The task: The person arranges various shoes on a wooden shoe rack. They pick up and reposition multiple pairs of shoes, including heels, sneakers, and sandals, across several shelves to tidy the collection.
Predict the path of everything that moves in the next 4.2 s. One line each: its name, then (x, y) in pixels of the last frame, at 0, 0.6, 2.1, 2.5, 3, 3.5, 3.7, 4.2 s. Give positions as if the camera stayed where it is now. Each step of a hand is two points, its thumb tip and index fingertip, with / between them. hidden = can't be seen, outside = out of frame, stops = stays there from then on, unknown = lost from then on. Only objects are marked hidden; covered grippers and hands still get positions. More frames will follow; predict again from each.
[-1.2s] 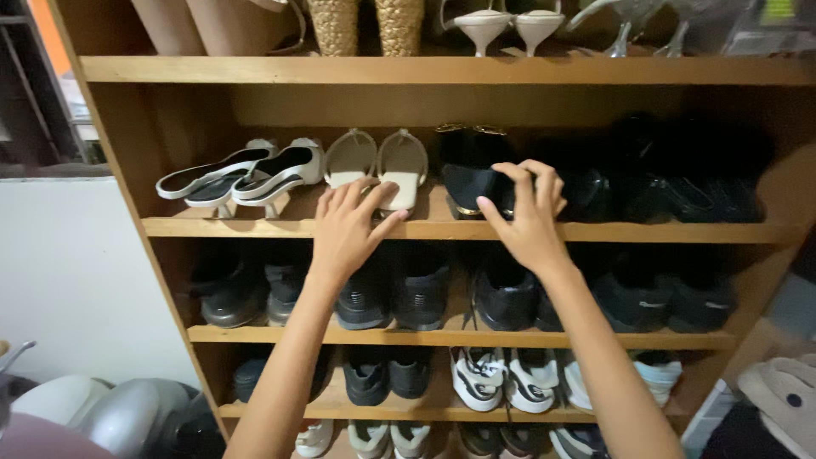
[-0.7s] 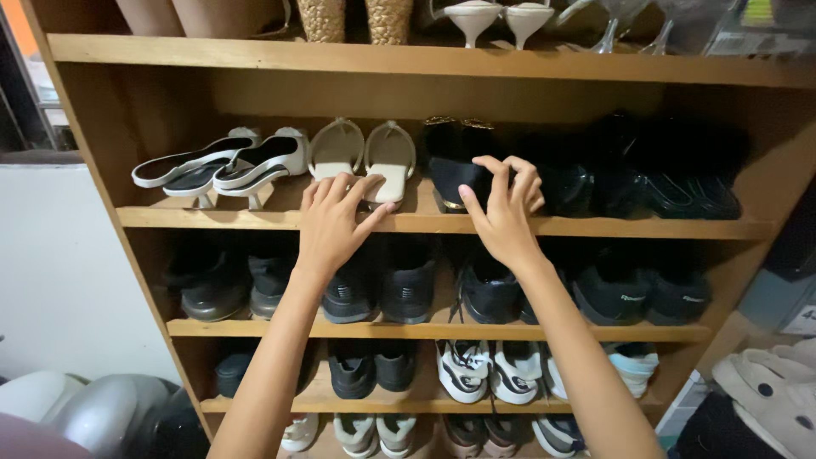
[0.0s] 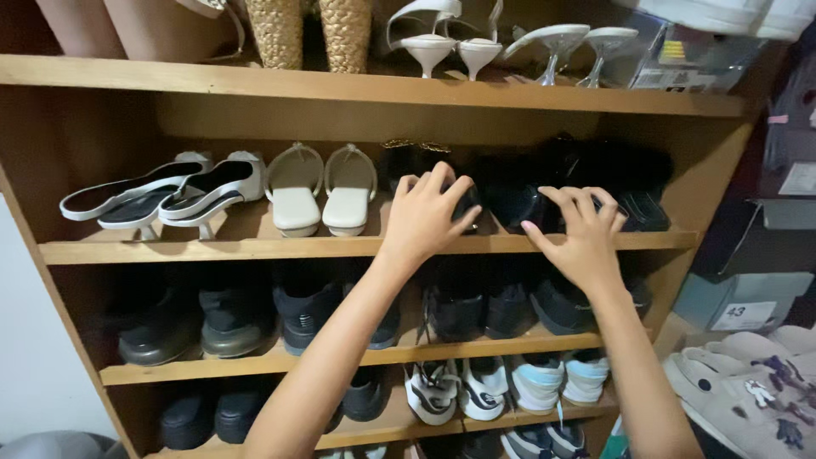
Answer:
black shoe with gold trim: (449, 189) (457, 190) (477, 163) (477, 163) (477, 163) (477, 163) (477, 163) hidden
left hand: (477, 209)/(465, 185) (485, 204)/(470, 196) (606, 234)/(614, 198) (798, 447)/outside outside (617, 434)/(626, 424) (536, 430)/(547, 414) (434, 428)/(436, 416)
right hand: (528, 228)/(546, 190) (541, 227)/(555, 190) (694, 256)/(710, 211) outside outside (623, 441)/(640, 422) (542, 434)/(552, 409) (442, 441)/(442, 435)

